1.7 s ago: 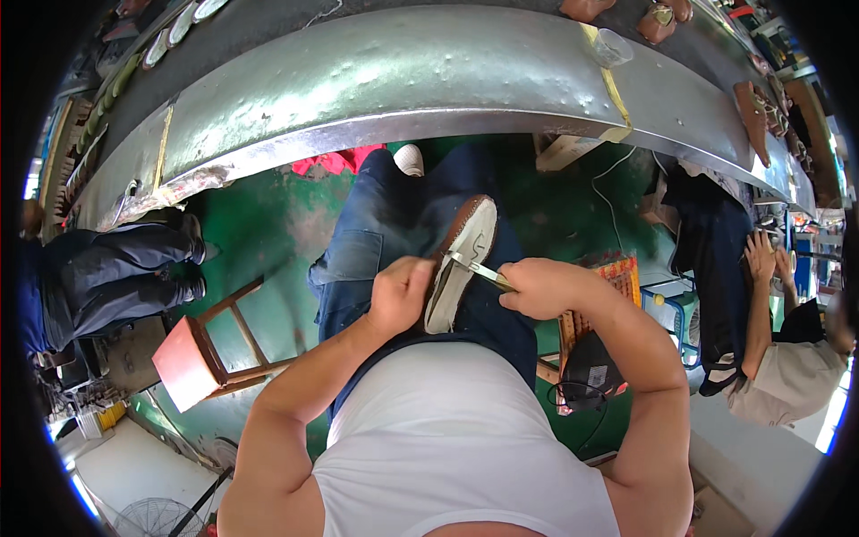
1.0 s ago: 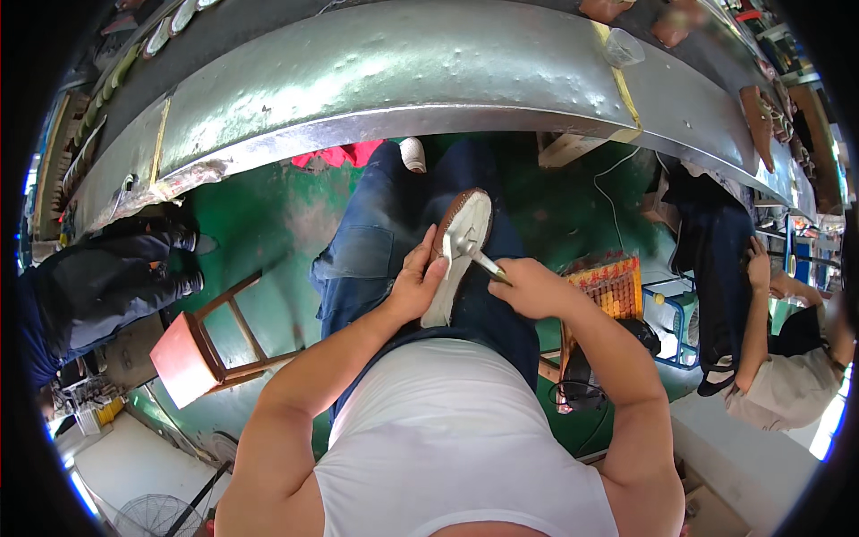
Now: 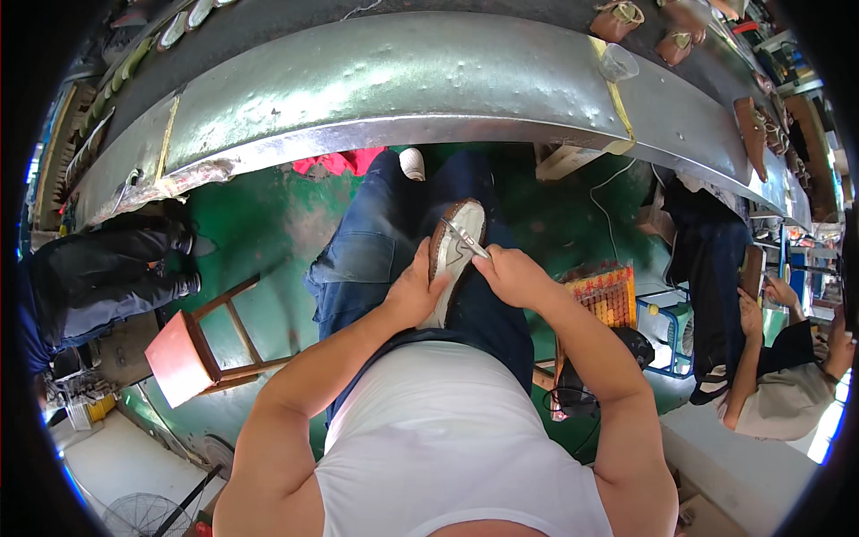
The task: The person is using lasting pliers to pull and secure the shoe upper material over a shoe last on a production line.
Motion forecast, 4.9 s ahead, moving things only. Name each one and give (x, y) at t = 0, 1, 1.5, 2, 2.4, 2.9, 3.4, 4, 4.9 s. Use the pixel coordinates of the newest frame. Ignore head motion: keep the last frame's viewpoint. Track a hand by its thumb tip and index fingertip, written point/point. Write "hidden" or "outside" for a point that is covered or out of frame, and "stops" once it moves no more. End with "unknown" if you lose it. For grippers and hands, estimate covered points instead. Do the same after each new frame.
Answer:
metal lasting pliers: (474, 246) (542, 85) (539, 94) (536, 96) (541, 92) (538, 185) (498, 259) (465, 259) (451, 251)
brown leather shoe on a last: (454, 259) outside outside stops
brown leather shoe on a last: hidden outside outside outside outside (444, 269) (437, 245) (424, 258) (419, 262)
left hand: (437, 277)/(417, 234) outside outside outside (286, 45)/(320, 34) (437, 295)/(414, 251) (451, 193)/(447, 163) (420, 216)/(426, 184) (411, 220)/(410, 189)
right hand: (476, 258)/(492, 262) (553, 101)/(568, 84) (554, 114)/(567, 90) (555, 117)/(570, 91) (556, 107)/(572, 88) (549, 203)/(539, 210) (497, 287)/(499, 283) (463, 279)/(446, 286) (449, 267)/(443, 277)

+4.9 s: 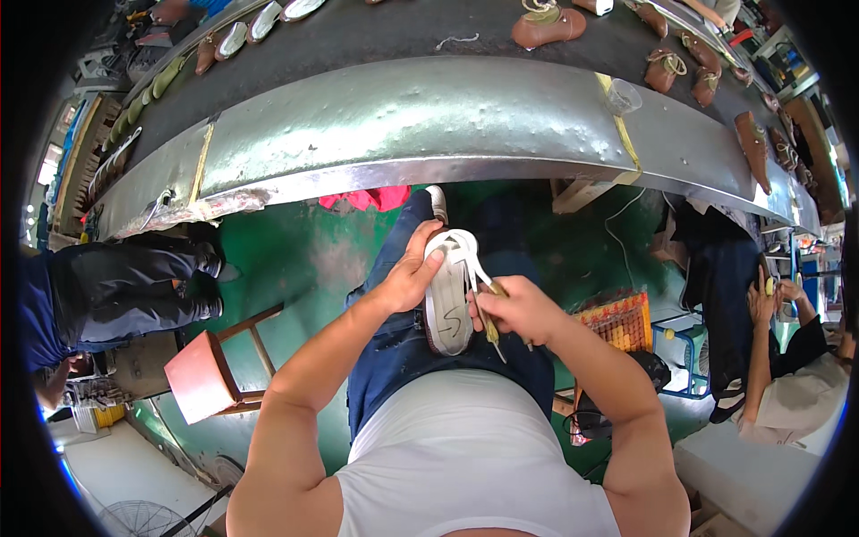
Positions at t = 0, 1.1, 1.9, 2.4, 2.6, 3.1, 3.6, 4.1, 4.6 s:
metal lasting pliers: (479, 282) (485, 304) (505, 239) (526, 235) (520, 233) (522, 241) (521, 263) (499, 305) (476, 323)
brown leather shoe on a last: (448, 293) (439, 291) (486, 308) (492, 304) (487, 302) (478, 290) (471, 293) (484, 292) (472, 290)
left hand: (442, 253)/(440, 224) (433, 249)/(429, 228) (479, 301)/(473, 277) (428, 244)/(431, 236) (464, 267)/(473, 248) (480, 293)/(460, 263) (456, 284)/(458, 289) (467, 325)/(462, 282) (437, 280)/(449, 278)
right hand: (477, 297)/(471, 306) (495, 320)/(500, 317) (496, 275)/(501, 266) (515, 270)/(516, 258) (509, 266)/(509, 257) (499, 244)/(500, 255) (508, 294)/(506, 284) (527, 317)/(520, 293) (490, 339)/(496, 329)

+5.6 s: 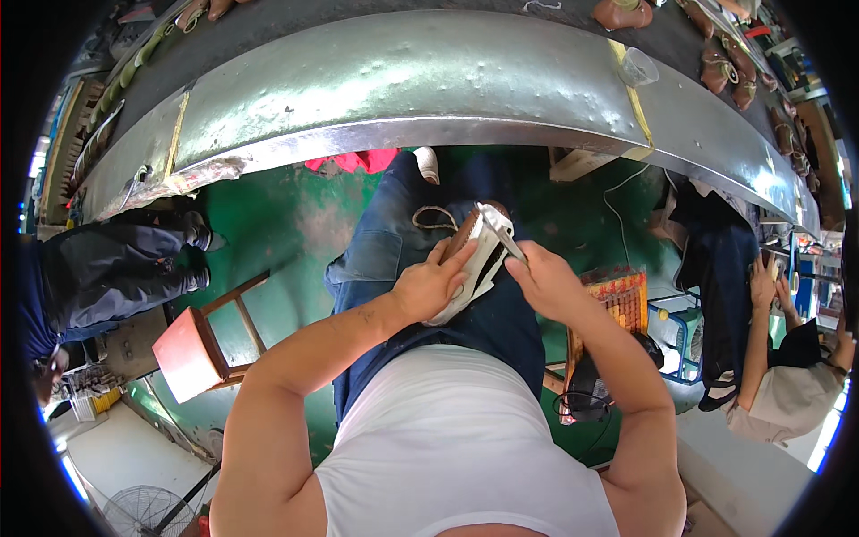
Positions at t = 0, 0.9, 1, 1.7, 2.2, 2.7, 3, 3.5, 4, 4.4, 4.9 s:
metal lasting pliers: (507, 240) (544, 253) (546, 257) (494, 290) (504, 292) (497, 292) (487, 296) (495, 296) (504, 273) (509, 279) (507, 243)
brown leather shoe on a last: (470, 263) (447, 236) (457, 230) (471, 269) (472, 275) (471, 263) stops
left hand: (462, 280)/(469, 240) (441, 247)/(416, 189) (464, 219)/(445, 169) (447, 282)/(441, 283) (453, 281)/(446, 248) (460, 316)/(433, 250) (455, 299)/(433, 256) (457, 298)/(439, 244) (460, 287)/(441, 235) (460, 284)/(473, 247) (460, 281)/(476, 246)
right hand: (511, 263)/(517, 257) (540, 265)/(533, 277) (537, 271)/(533, 279) (514, 326)/(515, 320) (525, 312)/(533, 303) (508, 304)/(518, 296) (514, 312)/(519, 303) (520, 306)/(522, 299) (522, 289)/(523, 273) (520, 300)/(519, 303) (514, 270)/(522, 283)

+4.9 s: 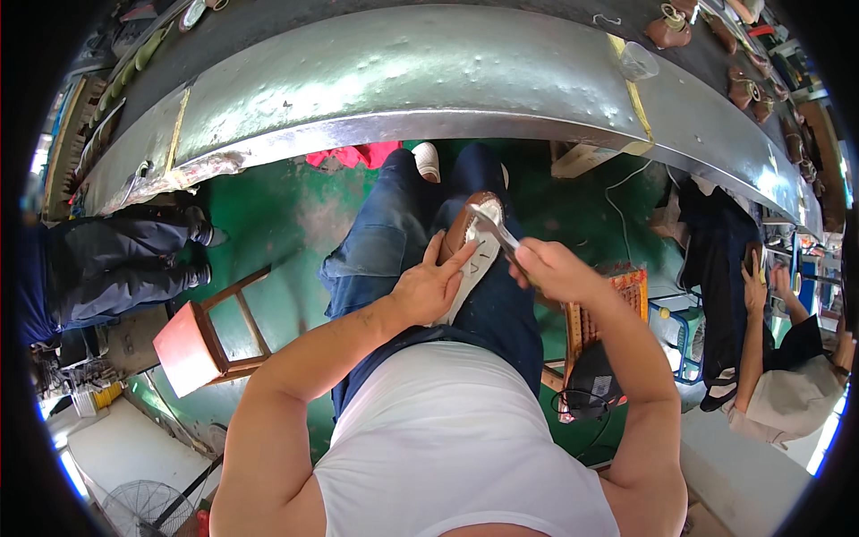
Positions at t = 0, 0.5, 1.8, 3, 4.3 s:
metal lasting pliers: (505, 238) (495, 238) (548, 79) (567, 75) (567, 75)
brown leather shoe on a last: (470, 255) (469, 256) (390, 16) outside outside
left hand: (457, 276)/(472, 240) (457, 277)/(443, 233) (370, 95)/(345, 53) (348, 284)/(333, 254) (369, 374)/(367, 369)
right hand: (511, 264)/(519, 277) (500, 261)/(513, 267) (557, 88)/(575, 72) (536, 288)/(538, 253) (514, 390)/(514, 383)

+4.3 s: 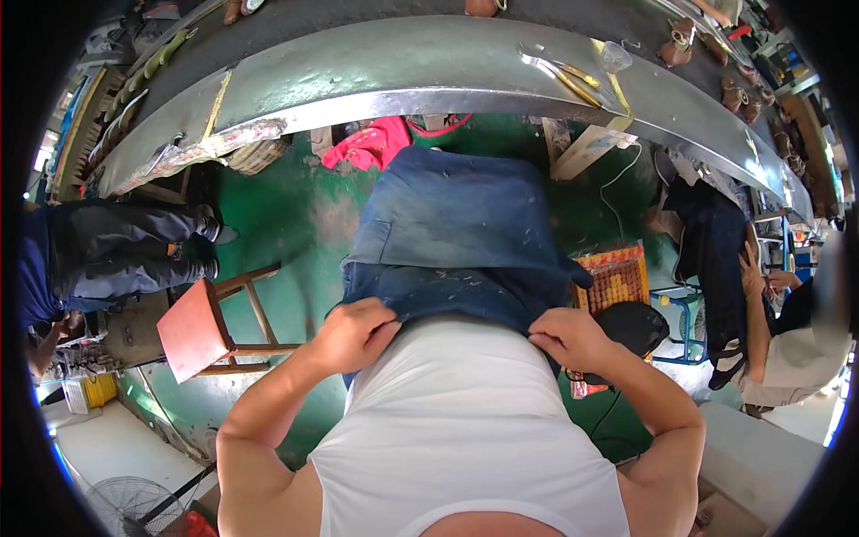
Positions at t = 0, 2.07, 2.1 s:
metal lasting pliers: (561, 74) (544, 86) (545, 86)
left hand: (392, 327)/(390, 322) outside outside
right hand: (534, 340)/(533, 335) (561, 104)/(564, 76) (562, 104)/(564, 76)

